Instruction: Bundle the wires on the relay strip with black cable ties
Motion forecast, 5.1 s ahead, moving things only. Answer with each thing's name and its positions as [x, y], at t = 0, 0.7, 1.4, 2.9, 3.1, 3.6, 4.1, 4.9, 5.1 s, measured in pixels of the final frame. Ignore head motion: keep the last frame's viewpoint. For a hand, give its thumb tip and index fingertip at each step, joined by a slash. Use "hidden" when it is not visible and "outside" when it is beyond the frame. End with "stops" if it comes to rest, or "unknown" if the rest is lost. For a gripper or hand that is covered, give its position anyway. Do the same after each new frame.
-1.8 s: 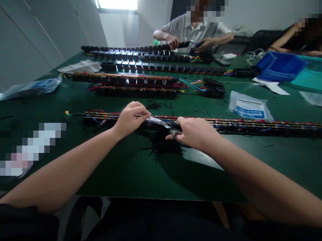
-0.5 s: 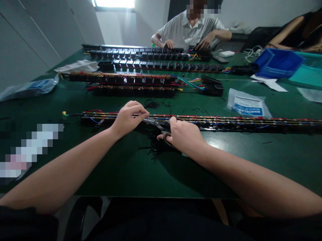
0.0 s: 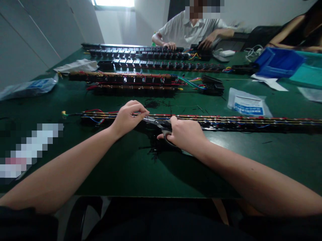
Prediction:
grey-handled scissors: [162, 127] [156, 130] [156, 131] [171, 121] [185, 109] [203, 120] [195, 118] [191, 120] [191, 120]
black cable tie: [147, 116] [146, 116] hidden hidden [149, 110] [173, 116] stops
left hand: [148, 112]/[146, 115] [147, 112]/[145, 115] [143, 107]/[145, 113] [144, 109]/[145, 112] [148, 106]/[151, 107] [176, 111]/[171, 114] [174, 107]/[172, 110] [176, 109]/[174, 112] [175, 108]/[175, 111]
right hand: [157, 134]/[173, 125] [159, 136]/[169, 128] [163, 136]/[168, 130] [171, 129]/[183, 124] [185, 118]/[200, 115] [201, 129]/[213, 125] [196, 128]/[203, 119] [188, 129]/[201, 121] [188, 129]/[200, 120]

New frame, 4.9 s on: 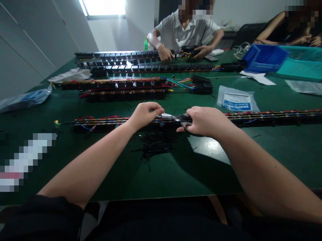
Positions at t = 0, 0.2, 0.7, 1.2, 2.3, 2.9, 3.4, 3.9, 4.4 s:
grey-handled scissors: [180, 120] [180, 120] [179, 119] [193, 111] [182, 124] [183, 121] [196, 102] [194, 98] [183, 103]
left hand: [164, 110]/[163, 113] [163, 110]/[163, 113] [163, 110]/[163, 112] [163, 110]/[164, 111] [164, 109]/[161, 112] [162, 105]/[160, 109] [146, 103]/[146, 104] [132, 115]/[131, 114] [135, 121]/[135, 120]
right hand: [178, 129]/[190, 120] [177, 129]/[190, 120] [178, 125]/[188, 118] [190, 120]/[203, 118] [183, 133]/[193, 125] [184, 130]/[193, 124] [191, 108]/[202, 110] [196, 104]/[198, 102] [186, 106]/[187, 104]

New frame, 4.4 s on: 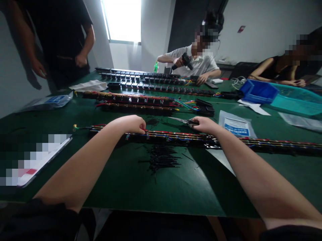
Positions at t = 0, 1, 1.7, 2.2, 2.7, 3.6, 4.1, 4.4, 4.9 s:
grey-handled scissors: [187, 123] [181, 127] stops
black cable tie: hidden hidden hidden [157, 147] [164, 133] [163, 134] [163, 134] [163, 133] [166, 132]
left hand: [145, 134]/[144, 132] [143, 137]/[142, 134] [143, 138]/[142, 134] [143, 137]/[142, 133] [143, 137]/[142, 133] [143, 136]/[142, 133] [134, 138]/[138, 131] [132, 135]/[133, 131] [134, 137]/[135, 133]
right hand: [190, 126]/[190, 123] [163, 149]/[162, 144] [159, 150]/[161, 151] [158, 145]/[157, 147] [164, 132]/[163, 135] [164, 133]/[163, 135] [163, 133]/[164, 135] [164, 133]/[164, 135] [166, 132]/[166, 134]

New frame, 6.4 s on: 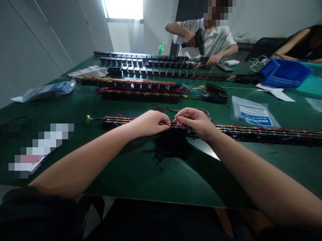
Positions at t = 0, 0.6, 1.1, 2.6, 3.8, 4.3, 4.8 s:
black cable tie: [176, 120] [176, 121] [174, 121] [168, 114] [159, 112] [156, 112] [155, 114]
left hand: [168, 126]/[170, 128] [168, 128]/[166, 129] [168, 128]/[164, 130] [142, 122]/[145, 120] [145, 134]/[152, 120] stops
right hand: [176, 118]/[177, 117] [176, 120]/[177, 117] [175, 122]/[175, 119] [169, 113]/[172, 113] [160, 106]/[163, 107] [160, 106]/[163, 107] [157, 109]/[161, 109]

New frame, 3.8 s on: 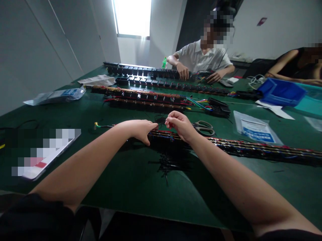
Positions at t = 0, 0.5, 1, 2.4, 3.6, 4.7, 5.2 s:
black cable tie: [165, 124] [162, 124] [161, 125] [153, 130] stops
left hand: [149, 145]/[157, 130] [150, 143]/[158, 130] [149, 143]/[158, 129] [154, 125]/[151, 127] [153, 128]/[151, 128] stops
right hand: [166, 119]/[169, 120] [166, 119]/[169, 119] [164, 121]/[167, 122] [156, 133]/[156, 133] [154, 127]/[154, 127] stops

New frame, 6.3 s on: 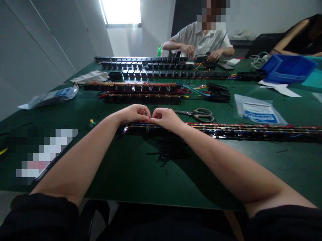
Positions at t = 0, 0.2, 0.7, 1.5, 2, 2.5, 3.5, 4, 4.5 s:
right hand: [149, 120]/[153, 120] [150, 119]/[152, 119] [152, 118]/[150, 119] [156, 114]/[153, 114] [153, 119]/[152, 119] [156, 117]/[154, 119] [149, 125]/[150, 123] [154, 122]/[152, 124] [157, 120]/[151, 120]

